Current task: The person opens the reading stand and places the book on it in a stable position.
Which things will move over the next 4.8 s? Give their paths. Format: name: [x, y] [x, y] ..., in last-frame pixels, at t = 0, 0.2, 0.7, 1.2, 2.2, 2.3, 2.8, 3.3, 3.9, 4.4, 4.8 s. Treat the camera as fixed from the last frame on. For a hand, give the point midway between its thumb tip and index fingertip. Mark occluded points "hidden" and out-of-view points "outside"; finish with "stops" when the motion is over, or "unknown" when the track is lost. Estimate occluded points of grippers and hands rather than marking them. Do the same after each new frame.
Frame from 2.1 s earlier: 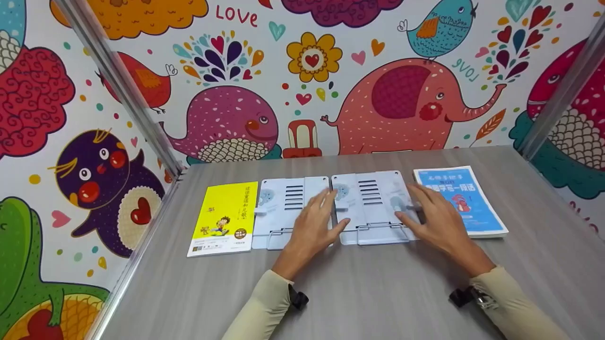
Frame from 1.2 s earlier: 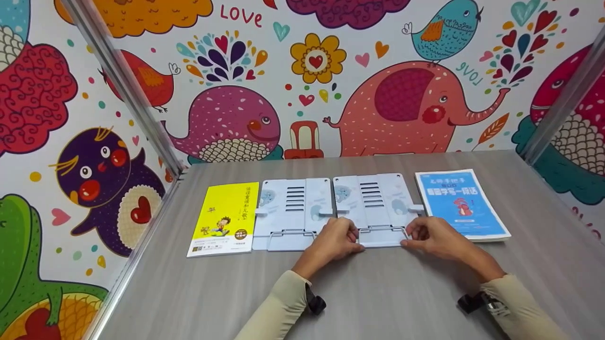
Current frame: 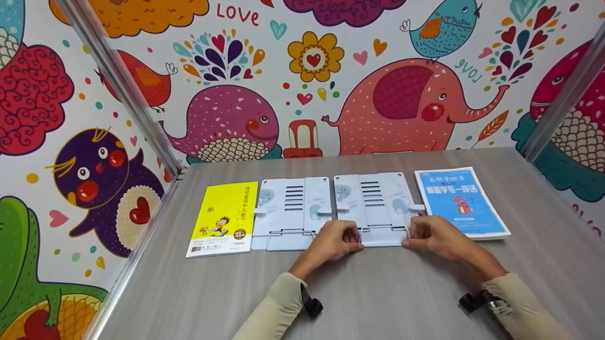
pale blue folding reading stand: [374, 209] [375, 209] [376, 209] [376, 209] [379, 200] [379, 199] [382, 197] [383, 194] [382, 198] stops
left hand: [360, 250] [362, 248] [344, 210] [342, 214] [336, 198] [337, 197] [339, 193] [339, 190] [337, 194] [337, 204] [336, 205]
right hand: [405, 248] [405, 245] [425, 202] [410, 208] [421, 198] [423, 198] [425, 199] [426, 199] [425, 207] [424, 208] [423, 211]

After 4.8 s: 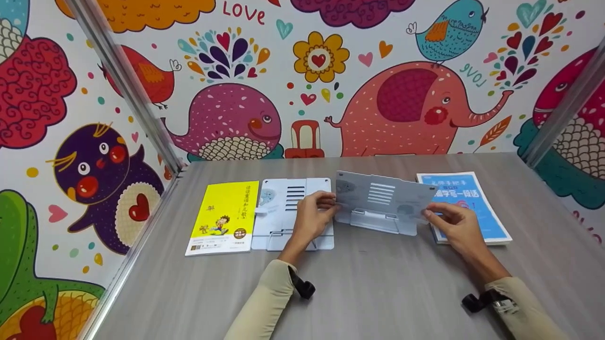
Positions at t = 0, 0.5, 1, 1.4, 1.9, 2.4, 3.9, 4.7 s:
pale blue folding reading stand: [382, 201] [379, 201] [375, 200] [374, 201] [371, 205] [369, 203] [361, 198] [372, 199]
left hand: [338, 206] [337, 203] [338, 200] [341, 200] [368, 210] [366, 201] [343, 202] [364, 219]
right hand: [425, 215] [421, 218] [415, 224] [410, 229] [392, 241] [382, 243] [386, 228] [387, 227]

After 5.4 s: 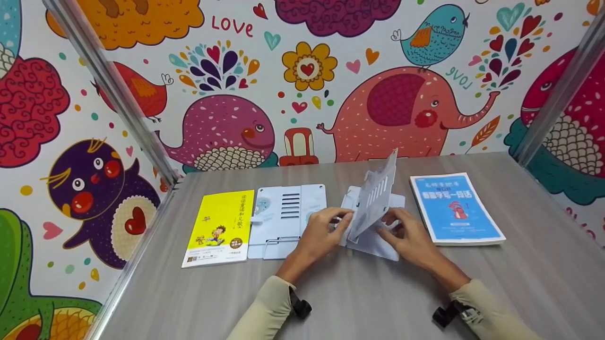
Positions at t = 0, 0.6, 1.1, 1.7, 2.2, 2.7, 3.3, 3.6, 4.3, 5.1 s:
pale blue folding reading stand: [374, 205] [372, 207] [379, 206] [375, 202] [373, 198] [372, 202] [377, 194] [377, 191] [376, 181] [377, 180]
left hand: [353, 220] [344, 228] [350, 231] [358, 238] [353, 225] [350, 227] [356, 228] [360, 227] [361, 219] [420, 238]
right hand: [377, 229] [367, 225] [373, 227] [388, 229] [400, 223] [409, 214] [418, 198] [419, 191] [420, 183] [476, 203]

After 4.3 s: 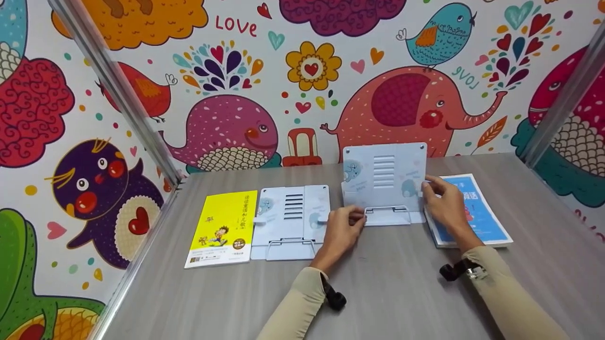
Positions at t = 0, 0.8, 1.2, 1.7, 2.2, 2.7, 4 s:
blue book: [463, 210] [458, 210] [460, 209] [471, 200] [449, 196] [409, 186] [395, 177]
left hand: [365, 220] [425, 240] [440, 234] [446, 234] [415, 226] [375, 208] [359, 193]
right hand: [425, 184] [482, 204] [487, 205] [499, 202] [481, 192] [441, 186] [427, 177]

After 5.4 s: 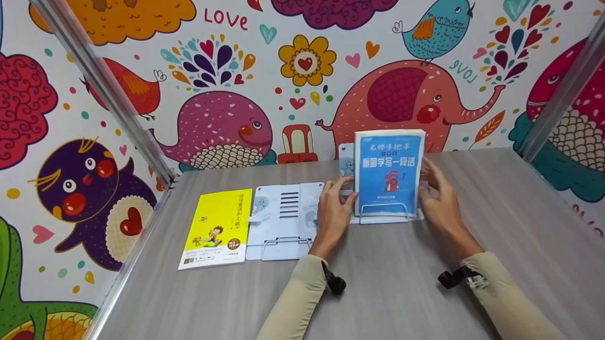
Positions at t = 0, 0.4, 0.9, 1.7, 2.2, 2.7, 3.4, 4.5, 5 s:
pale blue folding reading stand: [379, 192] [379, 192] [379, 192] [382, 193] [393, 193] stops
pale blue folding reading stand: [286, 220] [286, 220] [286, 220] [286, 220] [286, 220] [286, 220] [286, 220] [293, 219] [313, 215]
blue book: [388, 176] [385, 174] [384, 175] [384, 175] [398, 175] stops
left hand: [355, 190] [354, 190] [353, 190] [351, 194] [361, 197] [362, 197] [315, 215] [274, 248] [292, 243]
right hand: [421, 177] [418, 182] [414, 186] [414, 188] [424, 187] [426, 185] [359, 216] [320, 253] [337, 253]

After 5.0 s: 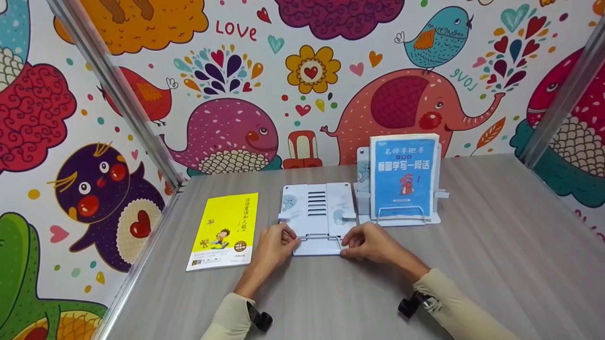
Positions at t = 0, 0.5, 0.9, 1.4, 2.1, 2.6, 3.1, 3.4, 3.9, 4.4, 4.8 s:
pale blue folding reading stand: [318, 218] [316, 219] [311, 220] [311, 220] [312, 219] [310, 213] [312, 210] [311, 213] [310, 224] stops
left hand: [297, 245] [297, 258] [294, 260] [295, 260] [277, 229] [279, 228] [280, 225] [279, 226] [276, 234] [277, 242] [270, 234]
right hand: [342, 256] [341, 258] [338, 258] [336, 258] [347, 223] [351, 216] [353, 215] [353, 219] [350, 232] stops

